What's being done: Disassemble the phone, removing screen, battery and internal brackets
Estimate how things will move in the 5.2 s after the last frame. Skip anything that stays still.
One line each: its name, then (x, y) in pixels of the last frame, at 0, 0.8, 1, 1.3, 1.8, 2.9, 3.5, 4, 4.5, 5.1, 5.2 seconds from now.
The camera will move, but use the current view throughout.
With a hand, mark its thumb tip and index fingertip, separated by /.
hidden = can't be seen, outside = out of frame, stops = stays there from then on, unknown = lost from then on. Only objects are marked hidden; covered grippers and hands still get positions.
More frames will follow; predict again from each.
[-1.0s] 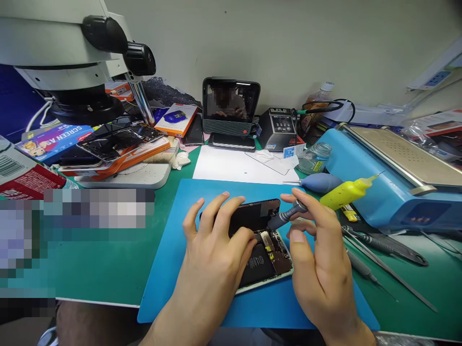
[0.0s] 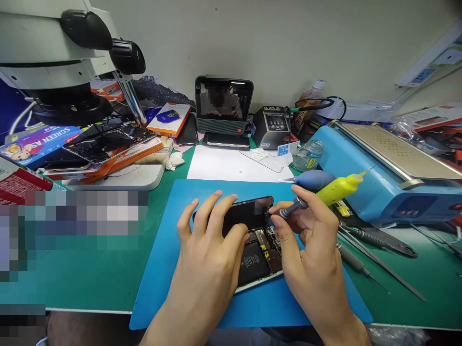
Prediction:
grey precision screwdriver: (287, 210) (284, 211) (283, 210) (283, 214) (289, 222) (292, 226) (281, 232) (283, 231) (288, 226) (306, 223) (309, 222)
left hand: (241, 227)/(244, 234) (240, 228)/(246, 232) (239, 228)/(247, 231) (239, 226)/(245, 230) (243, 228)/(247, 236) (240, 227)/(244, 229) (240, 225)/(242, 231) (244, 228)/(244, 239) (245, 232)/(246, 243) (242, 231)/(246, 240) (242, 231)/(246, 239)
right hand: (274, 219)/(291, 186) (270, 219)/(284, 188) (277, 222)/(282, 189) (285, 224)/(289, 189) (280, 228)/(300, 193) (279, 231)/(292, 198) (282, 235)/(282, 204) (284, 235)/(288, 197) (275, 233)/(294, 197) (289, 227)/(315, 195) (288, 227)/(314, 194)

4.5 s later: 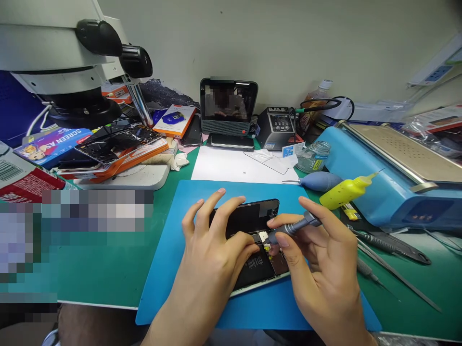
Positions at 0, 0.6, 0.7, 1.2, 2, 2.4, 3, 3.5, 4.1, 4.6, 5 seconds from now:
grey precision screwdriver: (292, 228) (311, 226) (314, 225) (302, 224) (293, 227) (302, 223) (300, 230) (345, 251) (280, 250) stops
right hand: (279, 235)/(299, 199) (294, 229)/(320, 197) (293, 230)/(320, 197) (290, 227)/(304, 195) (294, 234)/(297, 196) (290, 228)/(305, 197) (290, 235)/(313, 204) (315, 235)/(309, 224) (272, 238)/(277, 256) (269, 242)/(273, 248) (269, 243)/(274, 248)

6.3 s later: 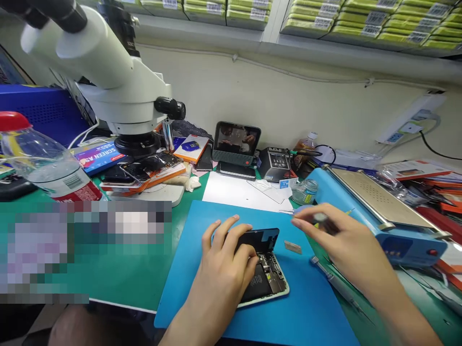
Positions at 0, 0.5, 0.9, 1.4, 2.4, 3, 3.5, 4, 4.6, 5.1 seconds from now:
grey precision screwdriver: (325, 223) (236, 191) (229, 194) (293, 231) (288, 241) (284, 241) stops
small metal connector bracket: (289, 213) (221, 202) (213, 212) (213, 212) hidden (216, 205) (223, 177) stops
left hand: (250, 249)/(253, 255) (254, 247)/(255, 254) (254, 246)/(255, 254) (249, 248)/(253, 254) (216, 210)/(213, 214) (217, 204)/(215, 203) (226, 180)/(227, 173) stops
right hand: (286, 218)/(289, 222) (220, 202)/(217, 194) (216, 201)/(216, 197) (268, 228)/(264, 232) (272, 232)/(266, 239) stops

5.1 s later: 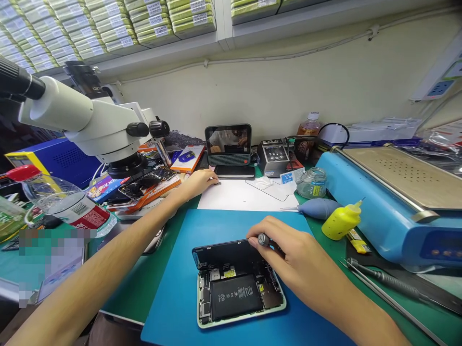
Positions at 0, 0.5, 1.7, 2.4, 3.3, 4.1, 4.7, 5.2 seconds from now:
grey precision screwdriver: (269, 242) (267, 242) (269, 242) (269, 242) (269, 241) (234, 287) (237, 179) (245, 175)
opened phone body with battery: (240, 295) (240, 295) (240, 295) (240, 295) (237, 291) (231, 292) stops
tiny metal cover plate: hidden hidden hidden hidden hidden (223, 269) (223, 187) (220, 184)
left hand: (220, 183)/(220, 177) (220, 184)/(221, 178) (219, 182)/(218, 177) (215, 179)/(215, 173) (207, 262)/(213, 241) (203, 257)/(213, 239) (203, 256)/(214, 241) (202, 256)/(214, 245)
right hand: (256, 237)/(250, 246) (257, 237)/(250, 246) (256, 236)/(249, 245) (256, 236)/(250, 245) (252, 233)/(246, 230) (246, 270)/(231, 279) (224, 187)/(229, 183) (219, 184)/(221, 175)

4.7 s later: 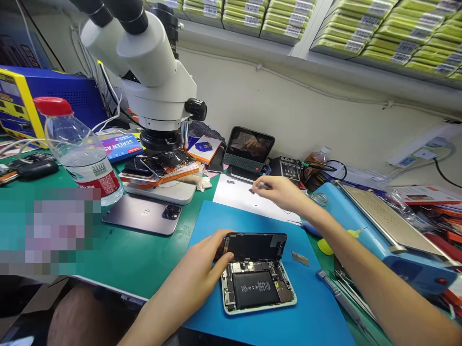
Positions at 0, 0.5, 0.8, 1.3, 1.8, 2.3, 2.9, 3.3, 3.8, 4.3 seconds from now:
grey precision screwdriver: (264, 186) (283, 187) (298, 187) (261, 285) (256, 276) (258, 276) (261, 277) (256, 279) (257, 276) (253, 274)
tiny metal cover plate: (251, 190) (238, 185) stops
right hand: (251, 191)/(252, 187) (235, 184)/(237, 176) (278, 188)/(277, 187) (263, 277)/(246, 272) (263, 278)/(250, 277) (264, 273)/(248, 270) (268, 276)/(251, 271) (263, 277)/(246, 269) (261, 276)/(248, 272) (261, 274)/(249, 272)

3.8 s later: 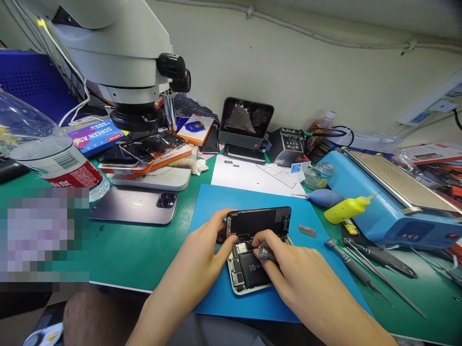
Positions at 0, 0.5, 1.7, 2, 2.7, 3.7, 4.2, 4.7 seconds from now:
grey precision screwdriver: (266, 254) (261, 252) (291, 241) (288, 241) (357, 265) hidden hidden (325, 264)
black phone screen: (258, 221) (258, 222) (258, 227) (259, 227) (257, 226) (208, 181) (229, 153) (248, 149)
opened phone body with battery: (259, 265) (259, 265) (261, 269) (260, 268) (265, 266) (278, 269) stops
left hand: (233, 234)/(239, 213) (234, 234)/(239, 215) (233, 237)/(235, 227) (232, 240)/(235, 230) (234, 234)/(234, 229) (216, 192)/(198, 187) (225, 148)/(218, 147) (245, 147)/(239, 144)
right hand: (269, 253)/(255, 251) (269, 251)/(256, 251) (290, 241)/(284, 241) (291, 243)/(283, 242) (333, 244)/(345, 258) unknown

